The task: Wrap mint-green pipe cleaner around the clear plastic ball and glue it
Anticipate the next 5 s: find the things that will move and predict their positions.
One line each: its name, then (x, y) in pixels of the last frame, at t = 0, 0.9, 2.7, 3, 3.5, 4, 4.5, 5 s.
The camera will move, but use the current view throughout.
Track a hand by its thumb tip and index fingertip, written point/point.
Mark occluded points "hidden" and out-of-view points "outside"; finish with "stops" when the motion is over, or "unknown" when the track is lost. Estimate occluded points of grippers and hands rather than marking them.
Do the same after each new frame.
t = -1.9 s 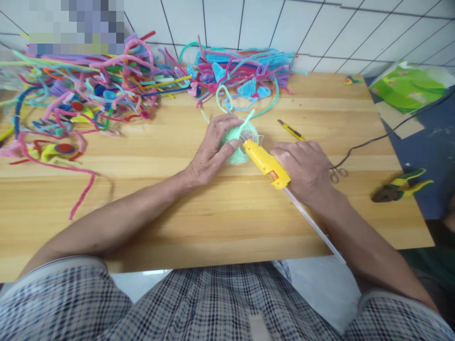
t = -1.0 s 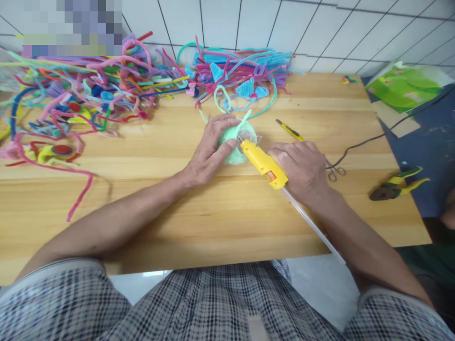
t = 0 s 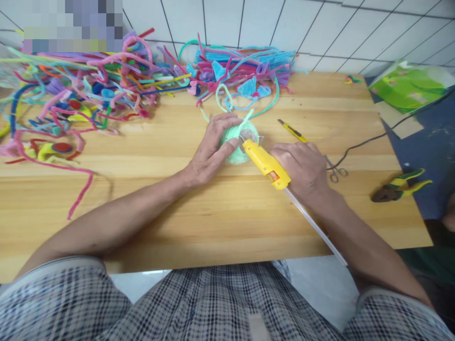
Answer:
yellow hot glue gun: (269, 166) (270, 166) (353, 124) (339, 117) stops
left hand: (236, 144)/(245, 123) (235, 144)/(245, 123) (238, 147)/(242, 127) (240, 147)/(244, 128) (240, 146)/(245, 127) (241, 152)/(245, 125) stops
right hand: (271, 162)/(264, 154) (271, 162)/(264, 155) (329, 139)/(345, 144) (284, 146)/(280, 127) (254, 132)/(244, 131) (258, 135)/(246, 140) (258, 138)/(246, 140) (259, 139)/(245, 141)

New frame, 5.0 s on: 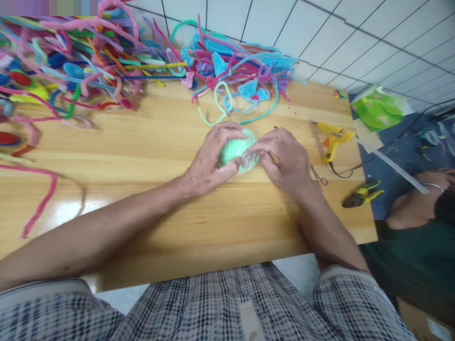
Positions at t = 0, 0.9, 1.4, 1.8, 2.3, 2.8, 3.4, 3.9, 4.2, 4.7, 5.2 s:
left hand: (242, 162)/(248, 139) (239, 158)/(250, 138) (245, 173)/(249, 137) (245, 171)/(249, 139) (245, 170)/(249, 138) (244, 171)/(249, 138) (243, 168)/(248, 137) (241, 166)/(244, 141) (239, 164)/(246, 150) (241, 166)/(245, 147) (241, 168)/(248, 149)
right hand: (260, 151)/(247, 152) (257, 151)/(246, 150) (258, 150)/(248, 148) (258, 149)/(247, 148) (256, 151)/(248, 148) (260, 151)/(244, 150) (257, 152)/(244, 150) (254, 154)/(243, 148) (255, 152)/(243, 148) (243, 160)/(245, 149) (236, 157)/(238, 143)

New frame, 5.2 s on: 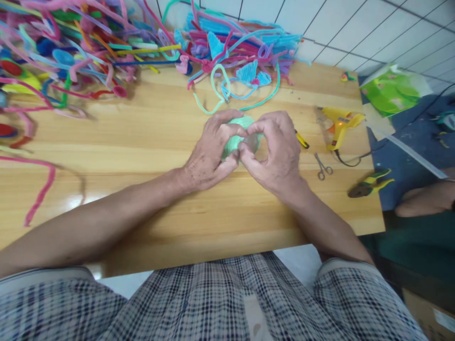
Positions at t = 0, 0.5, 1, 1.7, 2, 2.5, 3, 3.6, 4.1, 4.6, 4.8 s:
left hand: (239, 156)/(247, 134) (239, 154)/(247, 134) (240, 153)/(246, 133) (237, 146)/(243, 134) (240, 147)/(241, 133) (234, 145)/(238, 128) (236, 147)/(239, 131) (235, 148)/(238, 135) (235, 147)/(237, 132) (234, 140)/(235, 133) (233, 140)/(235, 133)
right hand: (235, 144)/(236, 129) (240, 142)/(235, 127) (242, 141)/(241, 130) (245, 137)/(241, 133) (250, 138)/(245, 136) (235, 149)/(245, 126) (237, 153)/(244, 131) (237, 155)/(246, 134) (237, 155)/(244, 132) stops

